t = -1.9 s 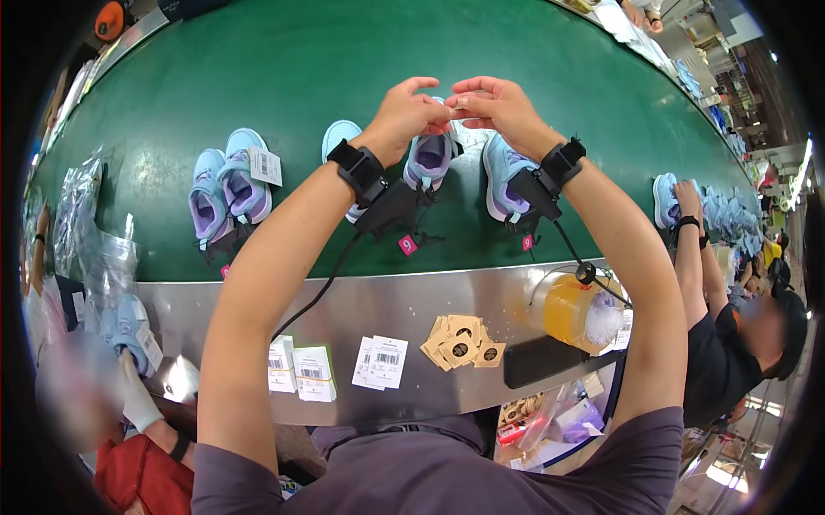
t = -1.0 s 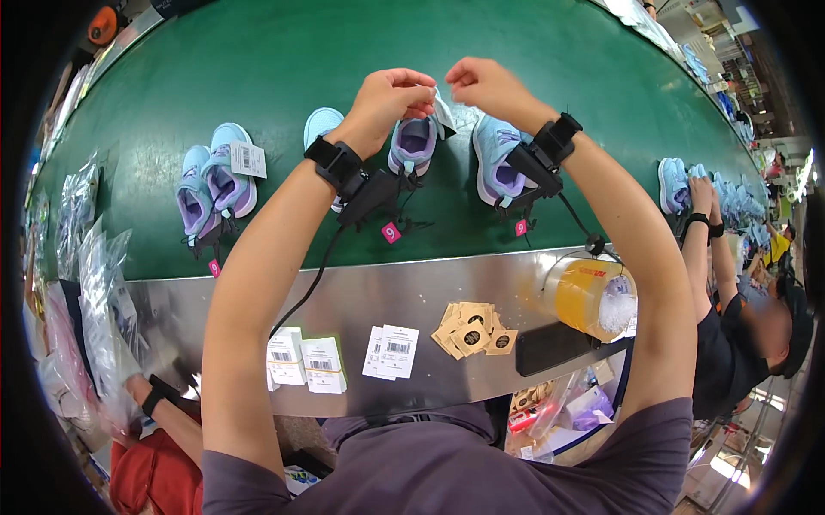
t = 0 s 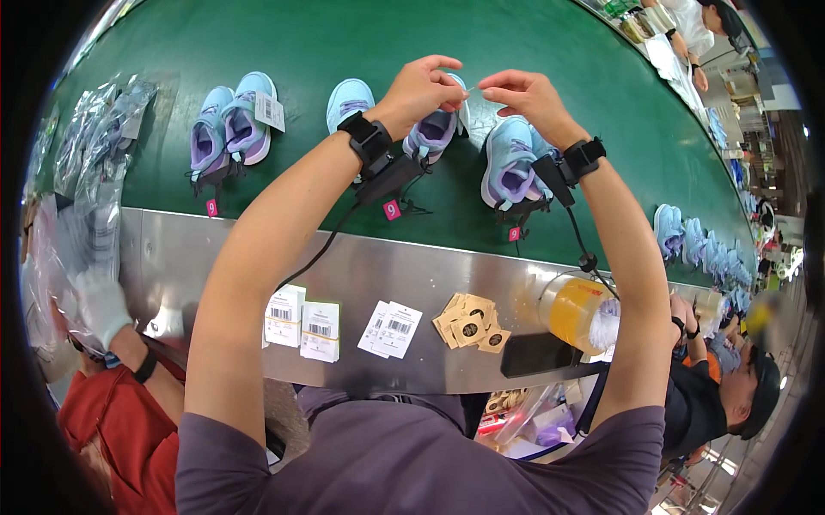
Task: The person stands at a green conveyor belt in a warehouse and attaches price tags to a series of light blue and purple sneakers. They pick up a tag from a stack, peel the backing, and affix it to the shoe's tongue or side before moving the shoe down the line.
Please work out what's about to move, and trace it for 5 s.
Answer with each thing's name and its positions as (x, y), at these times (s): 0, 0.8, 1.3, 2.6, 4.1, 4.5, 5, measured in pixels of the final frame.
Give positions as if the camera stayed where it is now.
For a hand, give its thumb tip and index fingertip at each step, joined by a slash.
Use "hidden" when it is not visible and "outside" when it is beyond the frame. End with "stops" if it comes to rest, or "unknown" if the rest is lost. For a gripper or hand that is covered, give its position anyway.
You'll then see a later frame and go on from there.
white barcode price tag: (464, 115) (445, 115) (433, 113) (469, 232) stops
white barcode price tag: (400, 330) (400, 330) (400, 330) (400, 330) (400, 330) (400, 330) (428, 317)
brown tag with black round logo: (495, 340) (495, 340) (495, 340) (495, 340) (495, 340) (495, 340) (513, 342)
left hand: (467, 92)/(460, 67) (447, 91)/(443, 70) (431, 89)/(428, 68) (574, 340)/(607, 320) (491, 389)/(471, 387) (439, 334)/(425, 323) (421, 319)/(409, 301)
right hand: (486, 91)/(480, 86) (458, 85)/(453, 86) (440, 84)/(436, 85) (629, 276)/(628, 270) (565, 376)/(563, 374) (525, 349)/(526, 338) (519, 338)/(526, 326)

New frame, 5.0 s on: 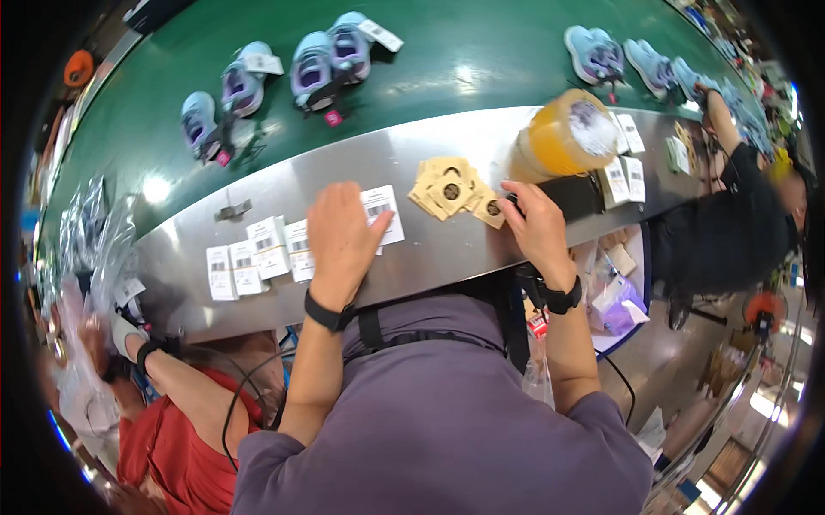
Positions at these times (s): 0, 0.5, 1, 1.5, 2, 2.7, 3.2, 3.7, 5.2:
white barcode price tag: (383, 214) (386, 206) (386, 205) (373, 183) (454, 221) (442, 227) (479, 228) (509, 188) (502, 44)
brown tag with black round logo: (491, 209) (488, 204) (487, 204) (489, 211) hidden hidden (475, 225) (512, 186) (494, 42)
pair of light blue and purple sneakers: (594, 54) (594, 54) (594, 54) (594, 54) (594, 54) (594, 54) (594, 54) (594, 54) (353, 14)
light blue and purple sneaker: hidden hidden hidden hidden hidden hidden hidden (644, 60) (469, 11)
left hand: (380, 220)/(355, 203) (387, 227)/(374, 190) (391, 215)/(361, 204) (378, 191)/(364, 191) (454, 222)/(446, 200) (446, 232)/(443, 208) (451, 246)/(469, 237) (498, 232)/(519, 215) (365, 36)/(359, 25)
right hand: (497, 202)/(501, 189) (468, 242)/(472, 222) (479, 207)/(494, 189) (498, 202)/(502, 201) (511, 207)/(500, 183) (479, 218)/(486, 197) (486, 228)/(498, 210) (545, 182)/(548, 179) (489, 16)/(483, 20)

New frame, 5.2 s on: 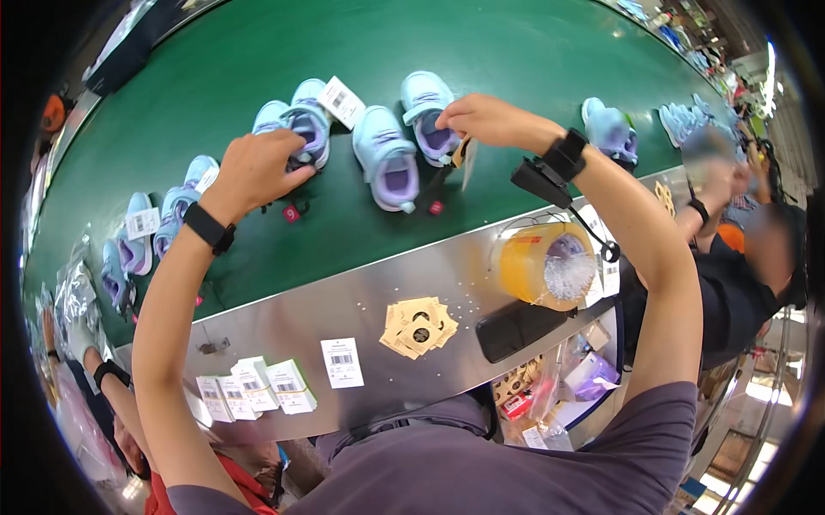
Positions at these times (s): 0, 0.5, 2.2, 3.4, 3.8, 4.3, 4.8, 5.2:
white barcode price tag: (469, 160) (495, 137) hidden (385, 176) stops
white barcode price tag: (342, 363) (342, 363) (342, 363) (342, 363) (342, 363) (342, 363) (342, 363) (375, 332)
brown tag with black round logo: (421, 335) (421, 335) (421, 335) (421, 335) (421, 335) (421, 335) (421, 335) (446, 318)
pair of light blue and purple sneakers: (294, 126) (225, 199) stops
light blue and purple sneaker: (431, 117) (427, 135) (398, 145) (368, 197) stops
left hand: (308, 160)/(301, 144) (424, 109)/(423, 110) (412, 96)/(406, 82) (525, 257)/(557, 219) (545, 280)/(586, 238) (548, 297)/(582, 263) (364, 328)/(334, 334) (382, 331)/(356, 326)
right hand: (455, 120)/(447, 121) (472, 107)/(470, 107) (422, 90)/(419, 86) (592, 271)/(592, 261) (597, 271)/(599, 261) (662, 323)/(659, 322) (462, 325)/(474, 318) (451, 310)/(465, 301)

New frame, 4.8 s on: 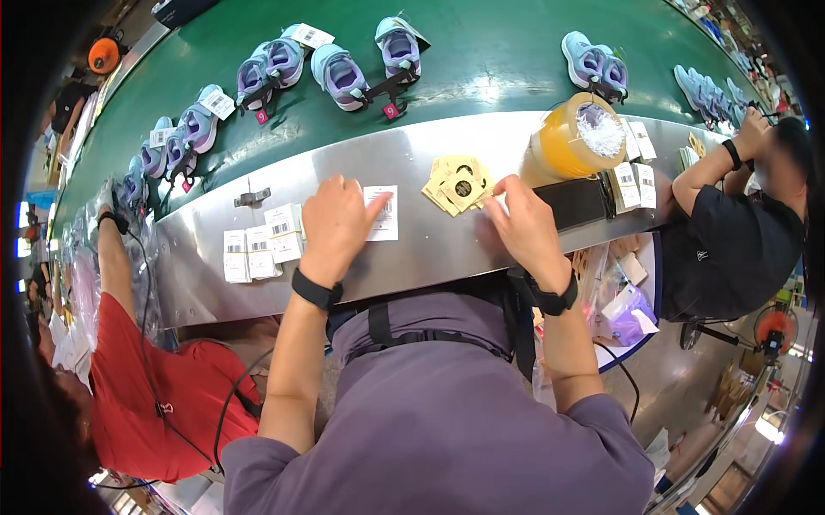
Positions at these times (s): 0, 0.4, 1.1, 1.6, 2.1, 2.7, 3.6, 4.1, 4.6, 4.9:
white barcode price tag: (382, 214) (398, 202) (415, 183) (492, 213) (482, 185) (491, 186) (493, 231) (494, 248) stops
brown tag with black round logo: (463, 189) (473, 188) (500, 181) (502, 205) (506, 183) hidden hidden hidden hidden hidden
left hand: (386, 196)/(354, 200) (406, 211)/(379, 199) (412, 190)/(395, 177) (480, 216)/(486, 196) (474, 188)/(464, 178) (490, 193)/(477, 178) (485, 238)/(490, 233) (473, 260)/(473, 245) (479, 257)/(475, 246) (479, 256)/(472, 245)
right hand: (490, 200)/(503, 196) (480, 193)/(495, 187) (507, 189)/(510, 192) (509, 212)/(503, 208) (514, 187)/(509, 178) (500, 187)/(508, 166) (493, 222)/(492, 219) stops

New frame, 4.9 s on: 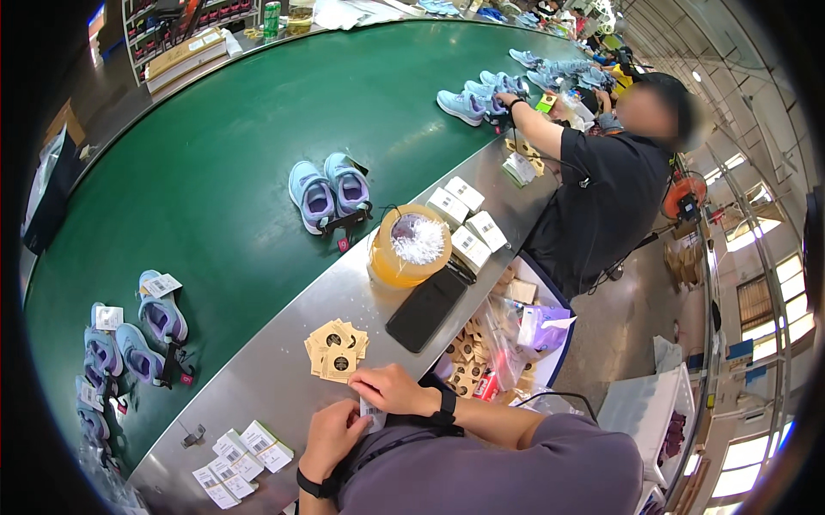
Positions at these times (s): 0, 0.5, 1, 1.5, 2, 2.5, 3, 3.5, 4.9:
left hand: (370, 421)/(358, 415) (370, 417)/(359, 411) (369, 411)/(359, 408) (371, 409)/(359, 405) (369, 409)/(358, 406) (367, 407)/(358, 404) (365, 406)/(356, 405) (362, 405)/(351, 406) (347, 454)/(329, 439)

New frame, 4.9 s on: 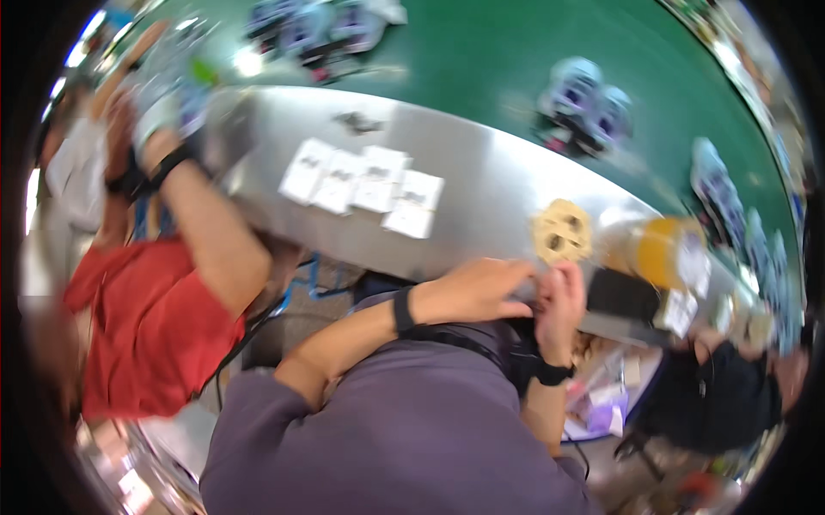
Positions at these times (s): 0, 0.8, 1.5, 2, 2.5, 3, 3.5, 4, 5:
white barcode price tag: hidden (371, 254) (354, 249) (370, 248) (367, 241) (355, 284) (342, 288) hidden hidden
stack of white and green price tags: hidden (671, 297) (676, 291) (583, 301) (412, 250) (396, 256) (390, 278) (379, 301) (388, 290)
left hand: (517, 303)/(523, 279) (399, 246)/(412, 235) (383, 229)/(395, 225) (399, 265)/(415, 234) (397, 249)/(431, 221) (387, 249)/(429, 254) (383, 280)/(423, 277) (363, 313)/(429, 294) (378, 301)/(425, 283)
right hand: (553, 269)/(549, 266) (677, 298)/(682, 306) (670, 291)/(687, 299) (577, 312)/(619, 274) (423, 266)/(462, 218) (420, 275)/(425, 272) (417, 303)/(433, 305) (527, 278)/(520, 279) (462, 294)/(479, 257)

